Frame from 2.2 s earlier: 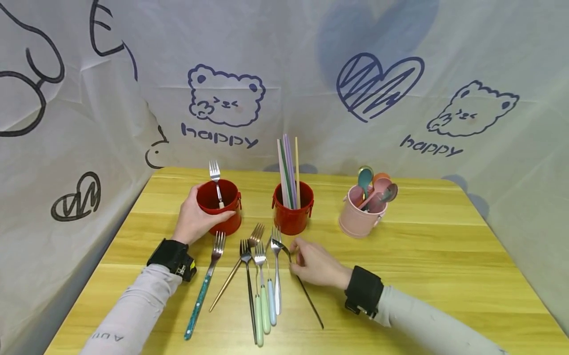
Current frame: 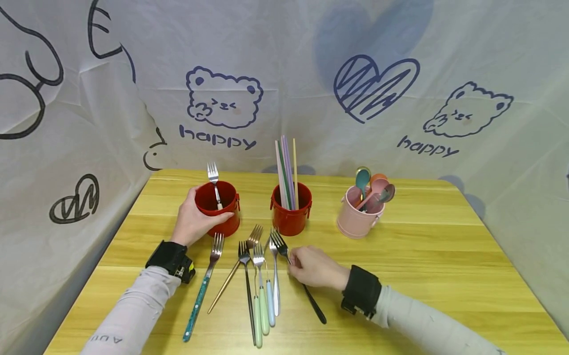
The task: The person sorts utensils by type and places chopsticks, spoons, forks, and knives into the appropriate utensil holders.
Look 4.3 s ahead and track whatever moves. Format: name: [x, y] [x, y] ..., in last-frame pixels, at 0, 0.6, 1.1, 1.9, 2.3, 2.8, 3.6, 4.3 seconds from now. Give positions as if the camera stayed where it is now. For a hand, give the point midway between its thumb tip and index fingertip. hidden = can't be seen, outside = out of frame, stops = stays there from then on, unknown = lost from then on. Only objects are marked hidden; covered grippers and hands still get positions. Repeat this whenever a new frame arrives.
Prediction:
black fork: [303, 285] [299, 272] [292, 266] [262, 226] [248, 209] [234, 185] [210, 170] [210, 184]
right hand: [290, 264] [288, 251] [279, 244] [252, 213] [241, 198] [231, 176] [209, 160] [215, 180]

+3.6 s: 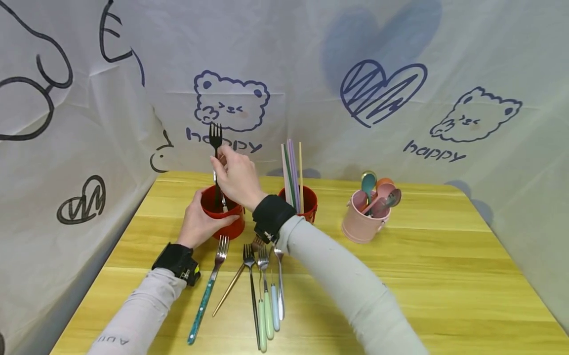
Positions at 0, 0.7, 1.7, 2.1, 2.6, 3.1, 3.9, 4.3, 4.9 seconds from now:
black fork: [217, 173] [216, 187] stops
all-silver fork: [280, 276] [280, 276] [280, 276] [280, 276] [281, 276] [281, 276] [290, 279] [291, 279] [297, 275]
right hand: [216, 163] [221, 183] [268, 232] [275, 254] [275, 266] [276, 270] [282, 275] [285, 275] [293, 271]

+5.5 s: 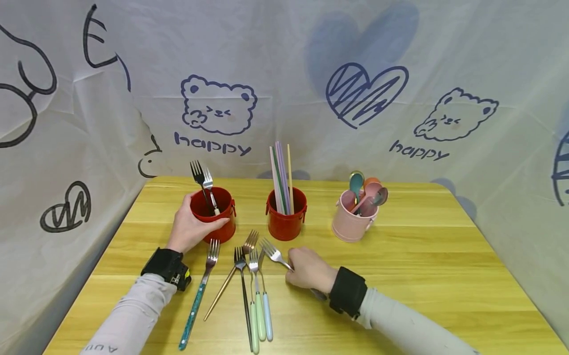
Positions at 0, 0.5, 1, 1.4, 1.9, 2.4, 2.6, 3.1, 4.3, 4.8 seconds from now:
all-silver fork: [293, 271] [297, 256] [295, 242] [281, 232] [249, 206] [225, 173] [220, 174] [221, 187] [215, 195] [215, 195]
right hand: [289, 267] [293, 252] [295, 242] [284, 232] [251, 208] [223, 172] [219, 166] [221, 186] [250, 240] [263, 268]

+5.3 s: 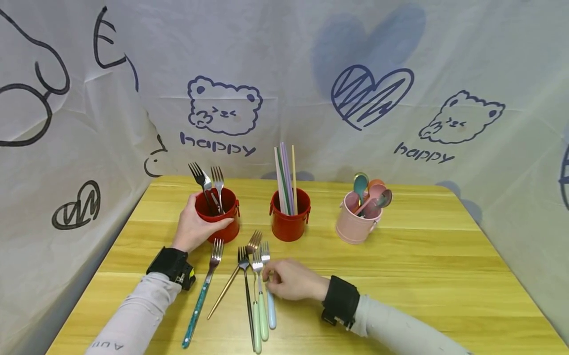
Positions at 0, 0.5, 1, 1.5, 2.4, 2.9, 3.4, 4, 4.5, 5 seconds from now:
fork with light blue handle: [269, 286] [274, 286] [278, 288] [280, 287] [275, 259] [263, 232] [242, 193] [226, 184] [227, 194] [227, 194]
right hand: [265, 278] [269, 280] [272, 281] [275, 278] [270, 249] [260, 226] [241, 191] [227, 178] [230, 194] [241, 219]

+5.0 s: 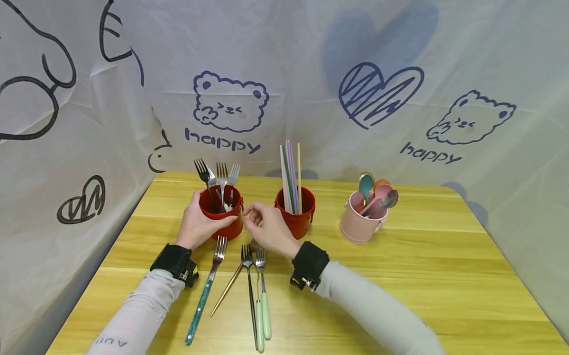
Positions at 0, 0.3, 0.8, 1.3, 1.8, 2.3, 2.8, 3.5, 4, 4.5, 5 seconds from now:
fork with mint green handle: [264, 294] [264, 294] [264, 294] [265, 294] [265, 294] [271, 291] [271, 281] [267, 264] [261, 242] [250, 209] [243, 173]
right hand: [245, 217] [251, 241] [259, 274] [260, 287] [261, 290] [267, 285] [267, 276] [264, 264] [259, 239] [248, 207] [239, 173]

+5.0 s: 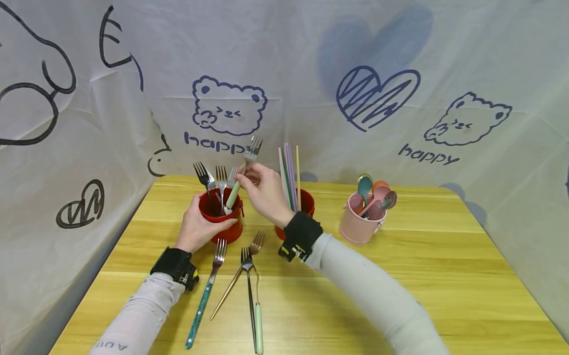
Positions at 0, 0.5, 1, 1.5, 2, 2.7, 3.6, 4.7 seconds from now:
fork with mint green handle: [242, 177] [229, 196] stops
fork with mint green handle: [258, 307] [258, 307] [258, 307] [258, 307] [258, 307] [258, 306] [262, 307] [269, 281]
right hand: [238, 176] [240, 184] [246, 208] [252, 235] [258, 265] [254, 292] [259, 296] [263, 276]

